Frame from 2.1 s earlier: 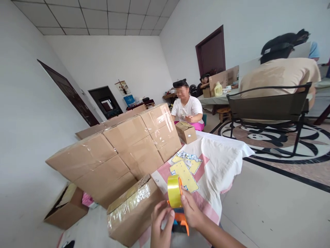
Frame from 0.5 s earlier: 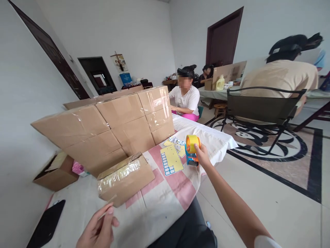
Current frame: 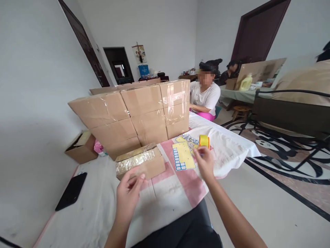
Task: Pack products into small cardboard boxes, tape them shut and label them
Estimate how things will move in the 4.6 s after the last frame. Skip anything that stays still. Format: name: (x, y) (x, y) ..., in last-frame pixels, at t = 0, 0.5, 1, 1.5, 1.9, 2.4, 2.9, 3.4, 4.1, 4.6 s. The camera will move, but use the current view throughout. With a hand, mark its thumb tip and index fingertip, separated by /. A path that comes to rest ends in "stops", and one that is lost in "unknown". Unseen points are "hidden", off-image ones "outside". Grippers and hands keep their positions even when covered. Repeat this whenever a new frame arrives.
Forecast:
yellow sheet of blue-edged labels: (183, 156) (183, 156) (183, 156) (183, 156) (183, 156) (183, 156) (181, 155) (184, 163) (187, 161) (188, 163)
strip of clear tape: (140, 172) (148, 163) (147, 149) (148, 151) stops
left hand: (144, 173)/(138, 167) (149, 180)/(142, 173) (153, 162)/(154, 154) (153, 166)/(155, 158) (156, 161)/(150, 149) (157, 160)/(153, 153) (173, 172)/(174, 168) (186, 186)/(181, 169) (174, 178)/(172, 168) (172, 178)/(172, 175)
right hand: (194, 148)/(197, 150) (153, 157)/(154, 159) (145, 145)/(148, 146) (158, 140)/(161, 138) (188, 153)/(189, 152) (190, 156)/(190, 155) (188, 157)/(188, 155) (183, 165)/(182, 164) (174, 175)/(173, 172) (173, 177)/(173, 173)

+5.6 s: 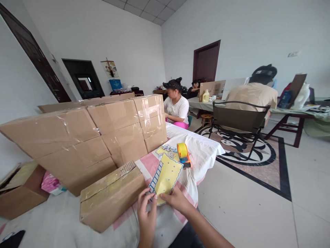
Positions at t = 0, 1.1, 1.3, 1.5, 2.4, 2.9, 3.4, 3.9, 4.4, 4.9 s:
small taped cardboard box: (112, 196) (112, 196) (112, 196) (112, 196) (112, 196) (112, 196) (112, 196) (120, 190) (117, 195) (118, 195)
yellow sheet of blue-edged labels: (166, 178) (164, 164) stops
small white label sticker: hidden (149, 195) (149, 193) (148, 194) (158, 190) (162, 189) (158, 195) (161, 173) (143, 176) (145, 180)
left hand: (155, 197)/(155, 195) (146, 197)/(147, 193) (145, 195)/(146, 191) (147, 195)/(148, 193) (144, 196)/(147, 194) (147, 197)/(151, 198) (156, 197)/(156, 198) (116, 189)/(109, 184) (97, 199)/(99, 189) (100, 196)/(102, 186)

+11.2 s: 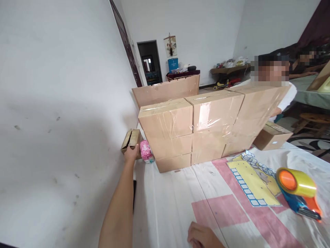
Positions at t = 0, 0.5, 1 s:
small cardboard box with loose flaps: (132, 143) (125, 160) (188, 224)
left hand: (137, 145)/(131, 146) (124, 182)/(127, 190) unknown
right hand: (191, 245)/outside (189, 215)/(186, 220) (213, 215)/(194, 201)

